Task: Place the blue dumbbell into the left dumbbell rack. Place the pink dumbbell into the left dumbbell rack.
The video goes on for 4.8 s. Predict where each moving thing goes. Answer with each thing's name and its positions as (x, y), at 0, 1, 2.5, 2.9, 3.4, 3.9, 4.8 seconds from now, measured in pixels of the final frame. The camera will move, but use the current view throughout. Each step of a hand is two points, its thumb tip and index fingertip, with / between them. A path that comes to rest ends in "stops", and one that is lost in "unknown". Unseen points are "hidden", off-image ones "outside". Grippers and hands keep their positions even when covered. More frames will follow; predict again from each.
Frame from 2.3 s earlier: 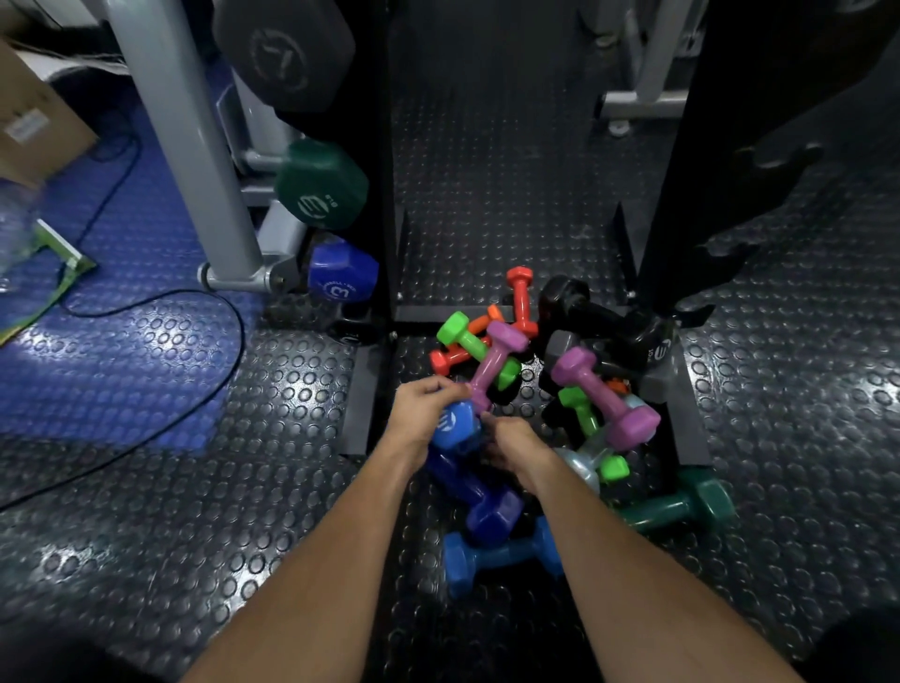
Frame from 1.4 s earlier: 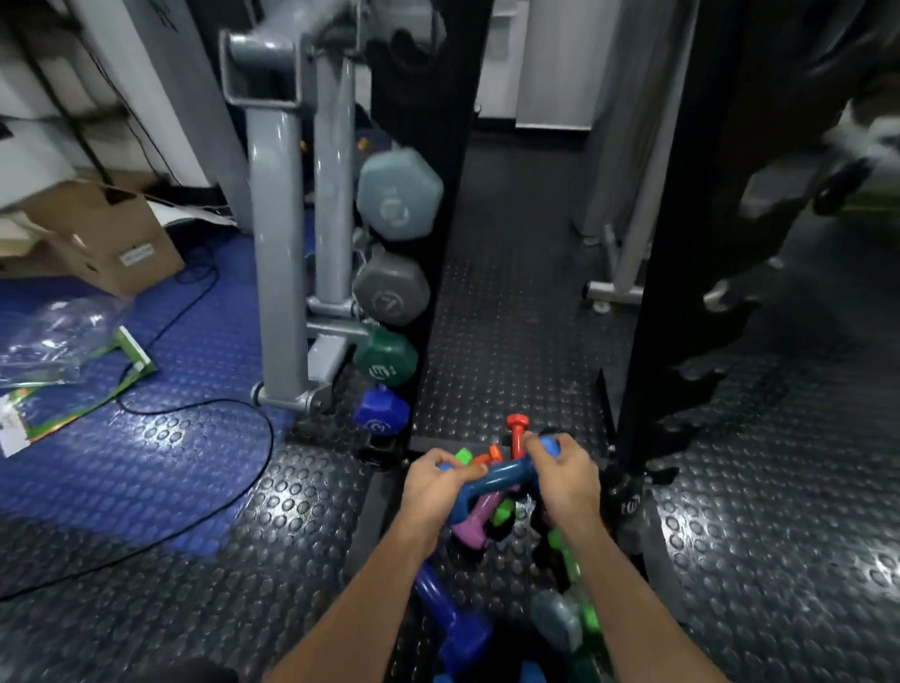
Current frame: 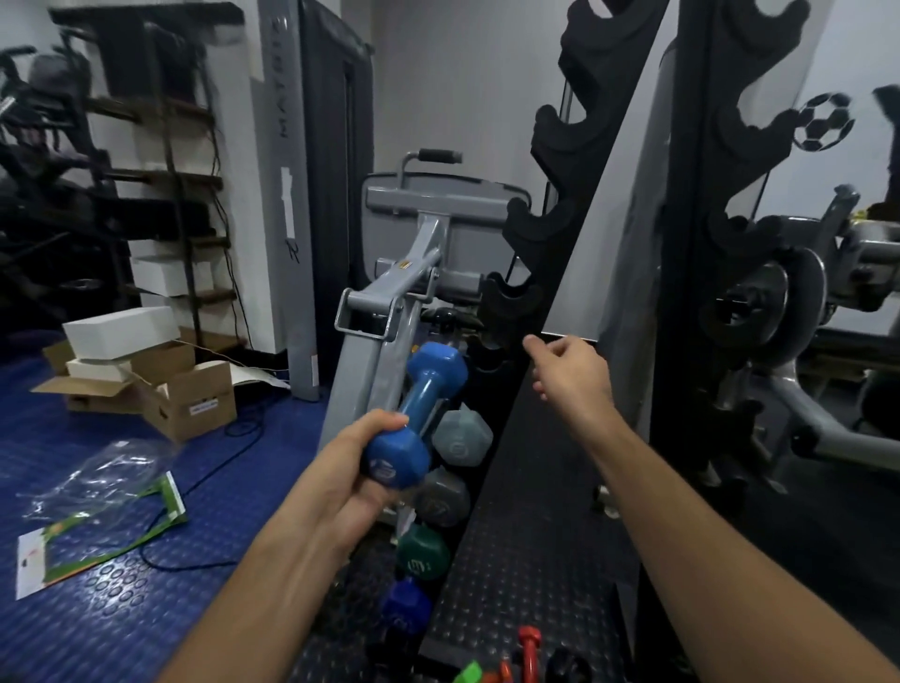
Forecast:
blue dumbbell: (418, 413) (468, 346) (483, 360) stops
pink dumbbell: outside outside outside outside outside outside (527, 655)
left hand: (413, 426)/(414, 428) (459, 300)/(476, 322) (456, 601)/(454, 599) outside outside outside (504, 650)/(504, 652)
right hand: (525, 332)/(534, 361) (526, 315)/(527, 309) (534, 596)/(540, 581) (510, 675)/outside outside/(501, 671) outside (540, 615)/(546, 607)

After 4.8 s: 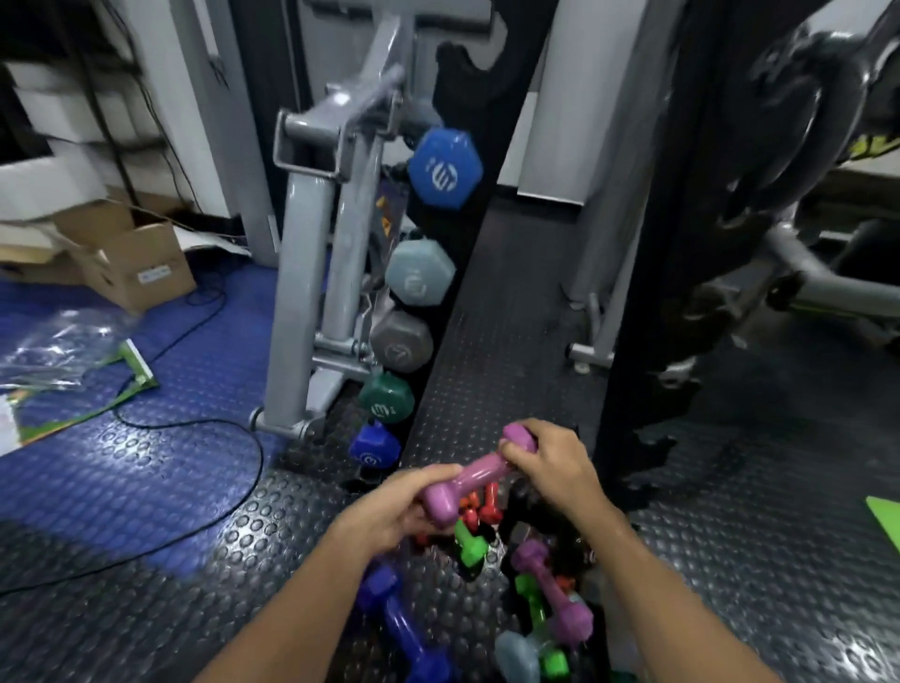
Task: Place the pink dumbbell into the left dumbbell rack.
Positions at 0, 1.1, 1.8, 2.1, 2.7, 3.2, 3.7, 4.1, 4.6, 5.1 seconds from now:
pink dumbbell: (480, 473) (457, 139) outside outside outside (450, 28) (462, 39) (468, 27) (469, 34) (467, 24)
left hand: (463, 473)/(465, 476) (458, 156)/(467, 168) outside outside outside outside outside/(460, 10) outside/(482, 25) outside/(483, 19) outside
right hand: (502, 444)/(509, 437) (454, 36)/(508, 76) outside outside outside outside (543, 2)/outside (542, 10)/outside (548, 9)/outside (548, 61)/outside

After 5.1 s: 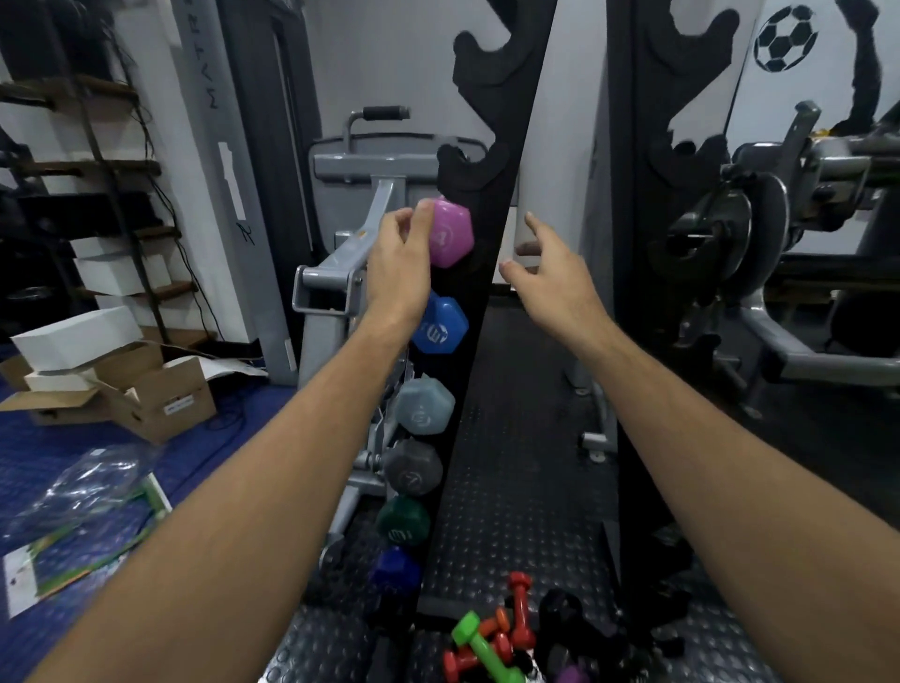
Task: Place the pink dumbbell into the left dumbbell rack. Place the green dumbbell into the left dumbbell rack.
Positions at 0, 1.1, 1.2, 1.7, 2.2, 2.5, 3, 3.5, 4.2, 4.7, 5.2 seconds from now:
bright green dumbbell: (487, 653) (487, 653) (487, 653) (486, 660) (485, 659) (499, 638) (520, 531) (515, 335) (434, 160) (391, 115) (411, 115)
left hand: (425, 202)/(426, 217) (463, 669)/(452, 657) (469, 673)/(460, 656) (486, 652)/(472, 626) (478, 644)/(469, 620) (482, 620)/(468, 615) (499, 538)/(488, 527) (498, 398)/(477, 368) (460, 178)/(451, 177) (436, 98)/(406, 119) (463, 97)/(429, 125)
right hand: (506, 257)/(533, 206) (502, 646)/(499, 640) (496, 654)/(496, 649) outside/(508, 678) outside/(510, 679) (522, 678)/(532, 636) (551, 541)/(563, 511) (546, 303)/(568, 306) (494, 119)/(521, 138) (496, 168)/(494, 174) (496, 170)/(492, 168)

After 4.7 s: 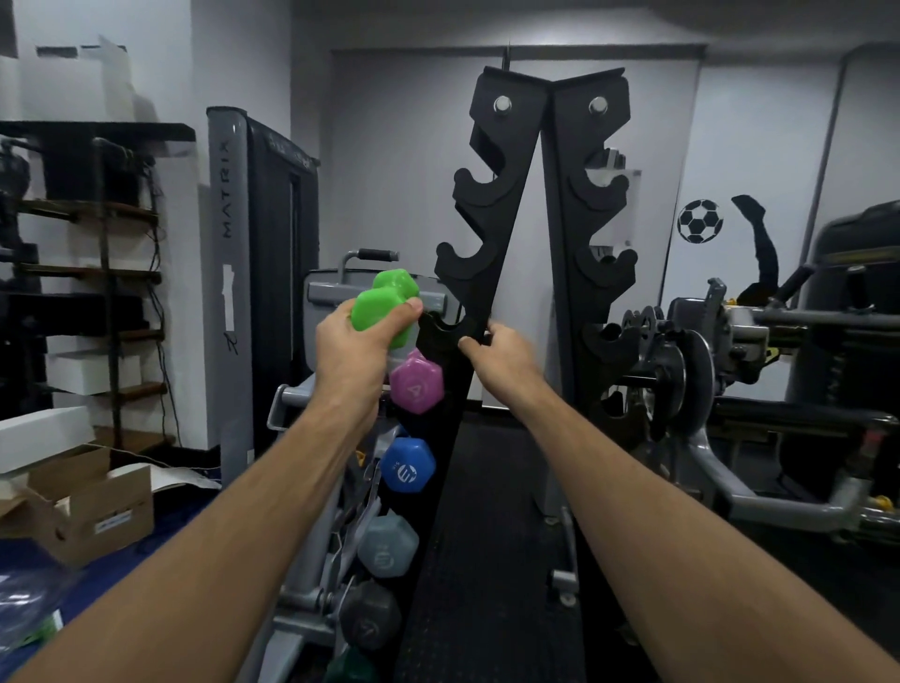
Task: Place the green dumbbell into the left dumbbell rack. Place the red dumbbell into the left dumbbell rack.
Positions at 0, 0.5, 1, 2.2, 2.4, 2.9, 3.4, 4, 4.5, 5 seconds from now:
bright green dumbbell: (387, 307) (401, 297) (434, 303) (437, 309) stops
left hand: (421, 304)/(398, 304) (442, 293)/(415, 301) (464, 318)/(450, 315) (461, 307)/(435, 307) (453, 331)/(416, 307) (436, 541)/(425, 517) outside outside outside outside
right hand: (465, 338)/(464, 340) (465, 340)/(463, 335) (470, 346)/(466, 325) (477, 359)/(471, 325) (479, 380)/(490, 340) (484, 557)/(497, 507) outside outside outside outside

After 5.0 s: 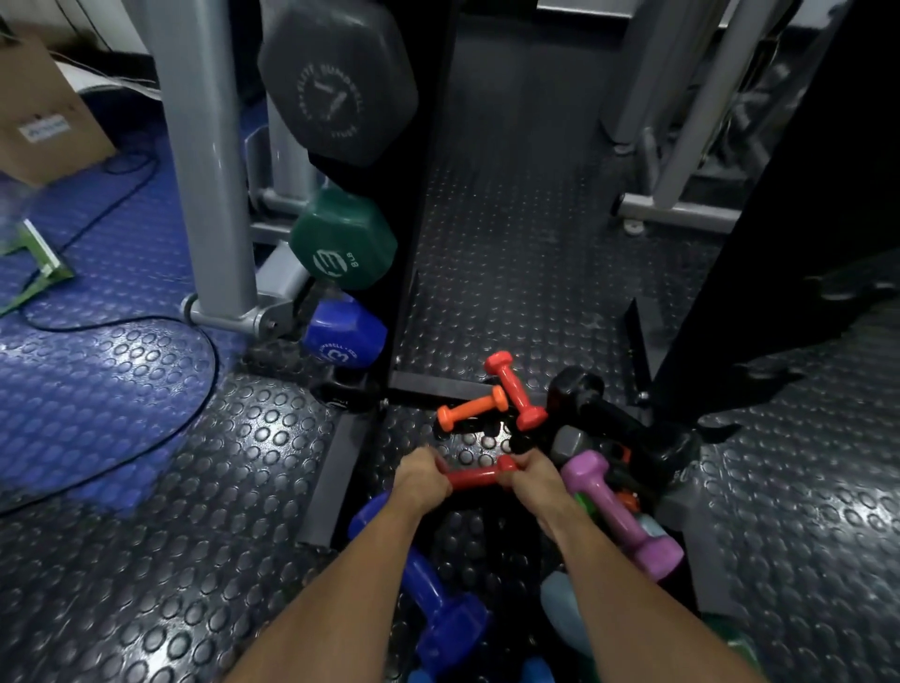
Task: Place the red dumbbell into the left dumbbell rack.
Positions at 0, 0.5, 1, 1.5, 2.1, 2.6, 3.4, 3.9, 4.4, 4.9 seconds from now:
red dumbbell: (475, 476) (480, 411) (699, 28) hidden hidden hidden hidden hidden hidden hidden
left hand: (444, 490)/(446, 474) (453, 437)/(446, 417) (565, 283)/(553, 182) unknown
right hand: (496, 478)/(505, 471) (512, 402)/(532, 403) (685, 128)/(732, 148) unknown

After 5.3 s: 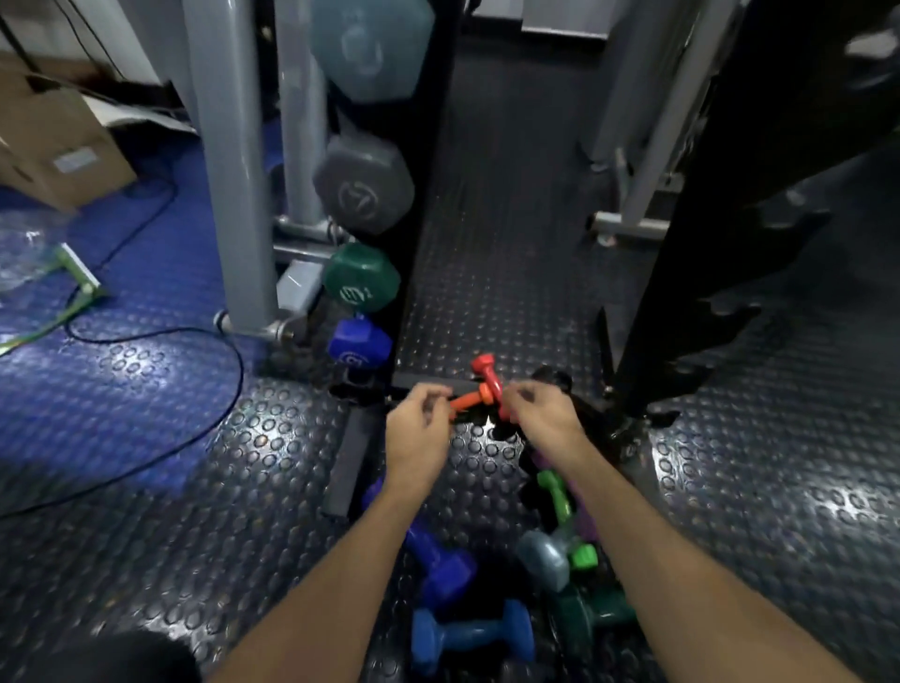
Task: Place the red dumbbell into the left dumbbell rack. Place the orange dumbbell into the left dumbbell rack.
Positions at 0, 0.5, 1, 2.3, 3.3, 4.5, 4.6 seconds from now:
orange dumbbell: (467, 401) (459, 402) (462, 407) (480, 435) hidden hidden hidden
left hand: (444, 404)/(458, 399) (444, 405)/(454, 415) (445, 407)/(453, 413) (458, 466)/(461, 457) unknown
right hand: (503, 391)/(498, 404) (488, 410)/(482, 404) (478, 407)/(477, 384) (508, 426)/(498, 406) outside unknown

